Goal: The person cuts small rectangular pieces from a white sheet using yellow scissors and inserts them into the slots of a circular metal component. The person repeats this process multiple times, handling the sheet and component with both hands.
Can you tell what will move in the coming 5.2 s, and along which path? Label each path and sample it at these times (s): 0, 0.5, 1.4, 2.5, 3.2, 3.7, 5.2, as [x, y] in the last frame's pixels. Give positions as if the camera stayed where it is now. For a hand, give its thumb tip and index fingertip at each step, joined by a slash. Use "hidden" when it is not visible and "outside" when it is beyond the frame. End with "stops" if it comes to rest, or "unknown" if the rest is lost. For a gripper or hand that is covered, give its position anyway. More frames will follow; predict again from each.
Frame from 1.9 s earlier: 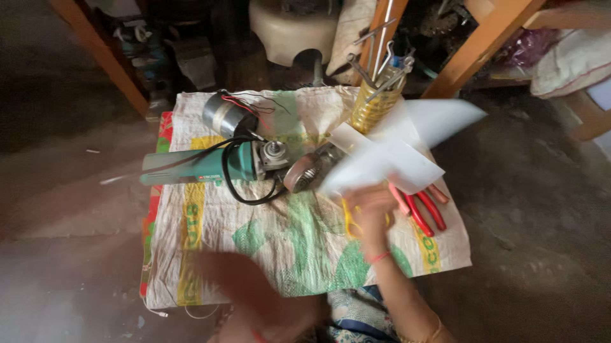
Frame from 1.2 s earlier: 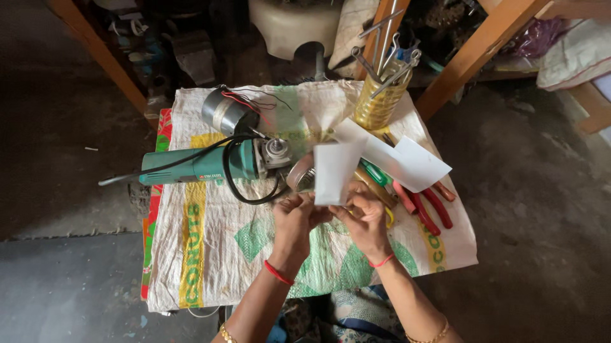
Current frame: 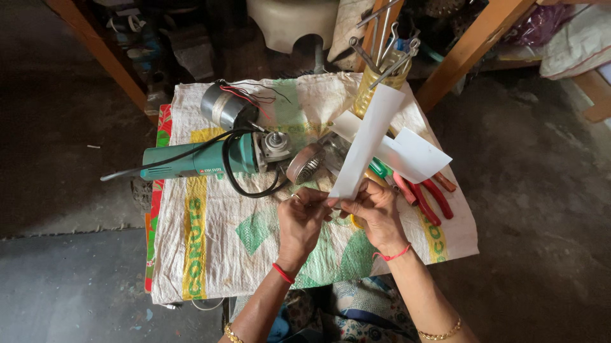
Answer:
long white sheet strip: [368, 141] [363, 152] [361, 156] [333, 152] [341, 134] [346, 141] [346, 147]
left hand: [331, 200]/[328, 202] [330, 203]/[325, 205] [323, 149]/[317, 144] [325, 126]/[318, 125] [328, 129]/[321, 127] stops
right hand: [343, 202]/[344, 196] [335, 214]/[333, 210] [320, 184]/[321, 188] [316, 173]/[321, 177] [321, 172]/[322, 167] [315, 172]/[317, 166] [317, 175]/[319, 168]

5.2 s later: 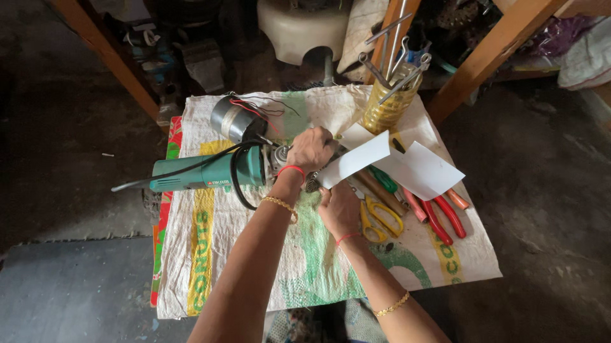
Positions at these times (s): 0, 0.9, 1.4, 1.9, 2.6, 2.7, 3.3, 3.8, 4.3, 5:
long white sheet strip: [355, 160] [348, 153] [383, 162] [380, 181] [380, 192] [380, 195] [387, 236] [392, 187] [388, 184] [381, 182]
yellow-handled scissors: [374, 212] [374, 212] [374, 212] [374, 212] [374, 212] [374, 212] [374, 212] [374, 212] [368, 228] [399, 283]
left hand: [335, 143]/[330, 143] [330, 141]/[325, 140] [324, 150]/[322, 144] [312, 197]/[309, 184] [311, 205]/[319, 207] [315, 211]/[319, 209] [330, 213]/[327, 202] [341, 212]/[335, 219] [339, 213]/[336, 213] [334, 207]/[334, 211]
right hand: [324, 189]/[326, 181] [329, 192]/[330, 188] [338, 192]/[340, 189] [334, 200]/[334, 193] [333, 215]/[327, 209] [335, 218]/[329, 209] [345, 248]/[363, 206] [370, 199]/[373, 196] [377, 236]/[375, 216] [397, 310]/[402, 280]

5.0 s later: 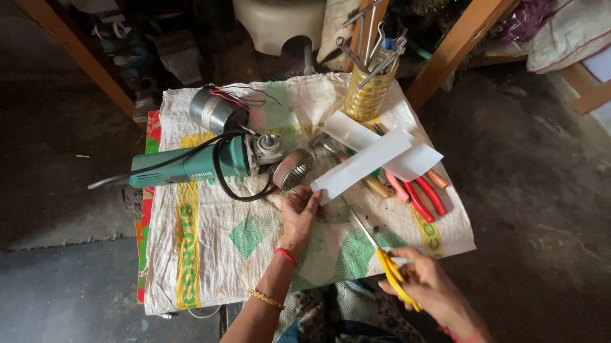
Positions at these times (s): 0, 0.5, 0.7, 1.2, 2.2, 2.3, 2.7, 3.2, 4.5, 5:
long white sheet strip: [363, 165] [370, 167] [366, 166] [364, 172] [368, 170] [367, 168] [371, 169] [375, 180] [367, 179] [368, 185]
yellow-handled scissors: [384, 257] [351, 243] [346, 243] [346, 236] [348, 238] [348, 239] [348, 240] [347, 237] [339, 233] [339, 234]
left hand: [320, 192]/[319, 195] [322, 195]/[320, 188] [321, 194]/[321, 189] [320, 195]/[319, 187] [322, 195]/[321, 193] [323, 195]/[321, 193] [326, 196]/[323, 195] [328, 200]/[325, 200] [327, 203]/[326, 199] [324, 194]/[324, 204]
right hand: [383, 283]/[387, 256] [362, 260]/[357, 263] [357, 259]/[349, 254] [358, 248]/[353, 244] [378, 266]/[359, 243] [367, 263]/[358, 244] [355, 255]/[357, 243] [355, 250]/[356, 245] [353, 241]/[350, 240] [346, 243]/[351, 237]

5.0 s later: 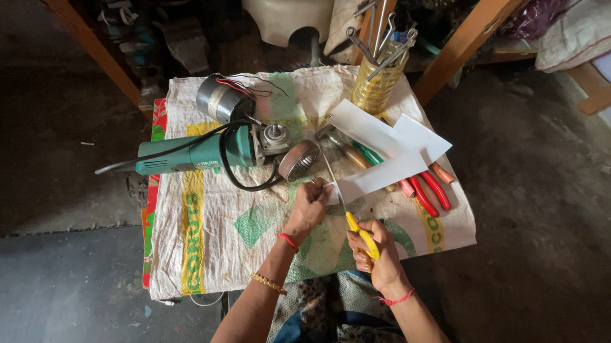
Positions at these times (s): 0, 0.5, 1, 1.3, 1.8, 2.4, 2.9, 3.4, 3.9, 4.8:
long white sheet strip: [380, 175] [380, 175] [360, 155] [355, 156] [357, 156] [324, 140] stops
small white rectangular piece: hidden hidden [331, 196] [333, 198] [333, 198] [334, 200] [337, 202] [334, 194] [332, 191] [341, 180]
yellow-handled scissors: [352, 221] [351, 221] [352, 220] [354, 213] [357, 215] [359, 217] [369, 210] [371, 190] [367, 179] [369, 181]
left hand: [331, 186]/[331, 195] [332, 187]/[332, 196] [331, 188]/[334, 193] [332, 191]/[336, 194] [332, 192]/[338, 195] [335, 193]/[338, 196] [336, 196]/[339, 179] [328, 193]/[328, 189] [328, 193]/[331, 185] [325, 193]/[330, 168]
right hand: [352, 235]/[357, 230] [357, 229]/[354, 229] [358, 227]/[356, 230] [359, 225]/[361, 229] [365, 224]/[364, 226] [368, 223]/[365, 223] [384, 213]/[378, 222] [391, 202]/[373, 189] [396, 179]/[361, 186] [396, 182]/[361, 185]

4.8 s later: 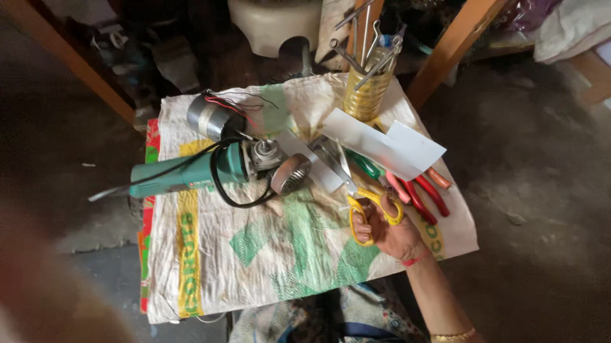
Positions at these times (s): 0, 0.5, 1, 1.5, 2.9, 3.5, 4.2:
yellow-handled scissors: [359, 196] [358, 188] [378, 222] [367, 223] [363, 232] [367, 215] [360, 220]
left hand: [316, 210]/[320, 184] [343, 193]/[332, 179] [337, 191]/[331, 182] [338, 197]/[332, 184] [336, 205]/[331, 187] [348, 210]/[345, 175] [327, 190]/[324, 197]
right hand: [386, 196]/[352, 200] [387, 198]/[352, 198] [377, 250]/[381, 226] [359, 264]/[374, 226] [369, 261]/[368, 242] [359, 248]/[375, 224] [354, 257]/[367, 225]

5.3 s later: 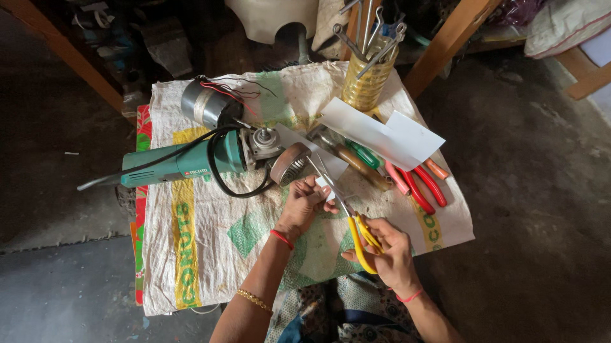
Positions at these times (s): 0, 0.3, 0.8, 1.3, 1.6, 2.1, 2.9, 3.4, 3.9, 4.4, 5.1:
small white rectangular piece: [326, 188] [327, 189] [329, 192] [331, 195] [332, 190] [331, 189] [342, 187] [335, 187] [334, 189] [329, 194] hidden
yellow-handled scissors: [352, 219] [353, 219] [351, 220] [349, 219] [366, 200] [364, 201] [369, 223] stops
L-shaped white sheet: [384, 134] [384, 134] [384, 134] [384, 134] [384, 134] [376, 127] stops
left hand: [328, 188]/[327, 190] [330, 190]/[329, 192] [333, 194]/[333, 196] [333, 194]/[334, 196] [334, 195]/[331, 196] [335, 195]/[336, 191] [337, 193]/[337, 192] [334, 192]/[332, 189] [332, 192]/[333, 186] [330, 192]/[330, 193] [284, 196]/[269, 182]
right hand: [357, 250]/[358, 228] [353, 251]/[358, 226] [345, 252]/[356, 226] [350, 246]/[356, 223] [361, 223]/[372, 201] [367, 220]/[379, 187] [348, 188]/[342, 178] [346, 189]/[342, 184] [347, 192]/[348, 191] [331, 203]/[331, 194] [317, 178]/[315, 178]

